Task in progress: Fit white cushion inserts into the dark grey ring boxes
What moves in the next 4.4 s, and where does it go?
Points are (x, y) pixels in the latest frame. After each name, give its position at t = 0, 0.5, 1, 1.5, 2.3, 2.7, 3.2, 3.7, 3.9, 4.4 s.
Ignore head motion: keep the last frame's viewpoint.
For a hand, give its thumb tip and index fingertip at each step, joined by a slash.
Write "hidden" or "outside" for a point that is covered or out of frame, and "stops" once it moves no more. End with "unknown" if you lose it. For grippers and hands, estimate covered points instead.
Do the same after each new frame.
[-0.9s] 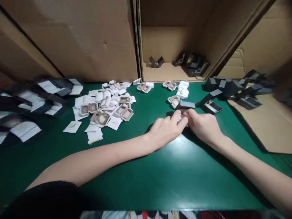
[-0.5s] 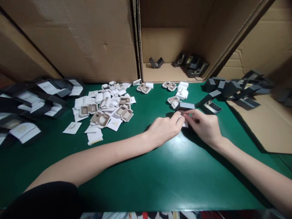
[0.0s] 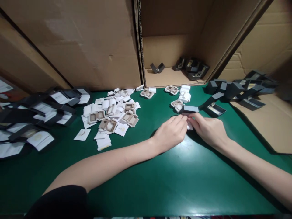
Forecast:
white cushion insert: (189, 123) (189, 124) (190, 125) (190, 125) (191, 127) (190, 125) (192, 125) (194, 125) stops
left hand: (183, 129)/(186, 122) (183, 131)/(183, 127) (182, 130)/(185, 127) (180, 128)/(186, 121) (179, 128)/(185, 119) (182, 131)/(185, 122) (184, 131)/(189, 123) (186, 132)/(190, 126) stops
right hand: (190, 119)/(191, 117) (189, 121)/(191, 121) (189, 120)/(191, 120) (190, 119)/(191, 121) (189, 119)/(192, 123) (192, 124)/(196, 130) (192, 123)/(198, 130) (194, 119)/(193, 118) (192, 118)/(192, 120) (194, 118)/(195, 123)

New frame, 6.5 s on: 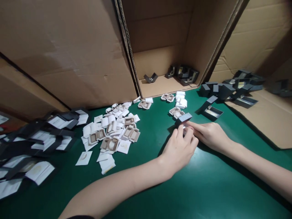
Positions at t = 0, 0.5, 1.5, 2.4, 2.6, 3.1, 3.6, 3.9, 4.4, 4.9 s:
dark grey ring box: (184, 122) (185, 122) (187, 121) (190, 121) (190, 121) (191, 122) (190, 122) (188, 122) (184, 120) (184, 118)
white cushion insert: (185, 130) hidden hidden (194, 131) (194, 131) (195, 132) (192, 129) (190, 128) (187, 126) (187, 124)
right hand: (191, 129)/(184, 122) (192, 127)/(189, 125) (191, 125)/(193, 125) (195, 123)/(194, 124) (195, 123)/(194, 123) unknown

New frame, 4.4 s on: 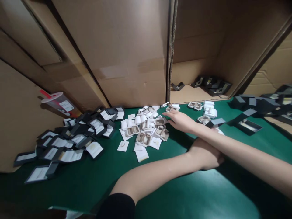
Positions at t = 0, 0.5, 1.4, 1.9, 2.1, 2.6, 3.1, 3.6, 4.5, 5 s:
dark grey ring box: (216, 126) (215, 124) (213, 128) (215, 128) (216, 130) (223, 135) (221, 134) (222, 134) (223, 135) (226, 139)
white cushion insert: (220, 132) (218, 130) (212, 134) (217, 136) (219, 137) (226, 139) hidden hidden (225, 139) (222, 140)
white lid lining insert: hidden (179, 119) (230, 121) (228, 124) (230, 124) (222, 128) (219, 128) (218, 129) (218, 127) (222, 131)
left hand: (225, 154)/(224, 139) (222, 152)/(217, 141) (215, 141)/(219, 136) (217, 141)/(221, 135) (218, 142)/(223, 135) (224, 146)/(230, 139) (223, 145)/(230, 138) (223, 144)/(231, 138) (223, 148)/(233, 141) (226, 151)/(232, 137)
right hand: (170, 120)/(164, 116) (181, 119)/(177, 116) (233, 125)/(238, 119) (234, 123)/(234, 123) (236, 122)/(234, 118) (231, 127)/(230, 128) (225, 129)/(226, 131) (224, 129)/(224, 130) (224, 128)/(227, 125) (225, 130)/(229, 129)

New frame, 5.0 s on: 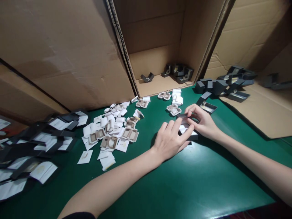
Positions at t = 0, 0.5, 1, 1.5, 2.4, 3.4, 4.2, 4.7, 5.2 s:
dark grey ring box: (187, 128) (185, 128) (185, 128) (185, 128) (185, 128) (185, 129) (174, 137) (75, 117) (69, 119)
white cushion insert: (184, 130) (182, 129) (182, 130) (182, 129) (182, 130) (182, 130) (173, 145) (83, 120) hidden
white lid lining insert: (184, 120) (183, 122) (183, 122) (183, 122) (183, 122) (183, 122) (174, 134) hidden hidden
left hand: (188, 140)/(192, 125) (184, 139)/(187, 126) (184, 140)/(187, 128) (184, 139)/(187, 128) (182, 140)/(187, 128) (182, 140)/(186, 128) (173, 131)/(176, 126) (78, 115)/(78, 109) unknown
right hand: (187, 119)/(189, 118) (186, 118)/(188, 116) (185, 118)/(187, 115) (186, 118)/(186, 115) (185, 118)/(186, 117) (185, 118)/(186, 115) (183, 133)/(181, 126) (181, 137)/(178, 134) (182, 133)/(179, 130)

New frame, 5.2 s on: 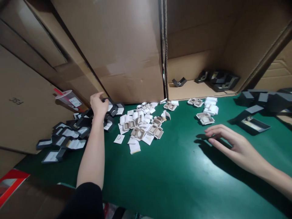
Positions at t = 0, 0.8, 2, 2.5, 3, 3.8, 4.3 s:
dark grey ring box: hidden (249, 116) (208, 132) (203, 123) stops
white insert with yellow edge: hidden (167, 115) (166, 114) (174, 118) (188, 128) (179, 114) (202, 145)
white insert with yellow edge: hidden hidden hidden hidden (194, 133) (234, 111) (250, 119)
right hand: (212, 141)/(209, 137) (235, 126)/(236, 124) (212, 152)/(202, 158) (216, 143)/(208, 146) (209, 149)/(198, 141) (239, 124)/(237, 113) (216, 140)/(210, 134)

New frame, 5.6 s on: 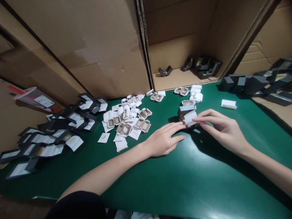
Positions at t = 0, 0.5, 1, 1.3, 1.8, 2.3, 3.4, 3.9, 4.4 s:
dark grey ring box: (187, 117) (187, 119) (188, 119) (188, 119) (187, 120) (187, 122) (185, 123) stops
white insert with yellow edge: (190, 118) (185, 117) (185, 117) (185, 118) (187, 122) (186, 122) (183, 123) stops
left hand: (177, 143)/(185, 137) (178, 144)/(185, 139) (177, 144)/(185, 139) (177, 143)/(185, 139) (176, 143)/(185, 139) (176, 143)/(183, 140) (176, 143)/(179, 141) stops
right hand: (202, 123)/(195, 122) (200, 126)/(189, 117) (200, 126)/(188, 118) (199, 125)/(188, 120) (199, 126)/(188, 123) (198, 128)/(187, 125) (198, 134)/(184, 131) (196, 133)/(183, 128) (194, 132)/(183, 127)

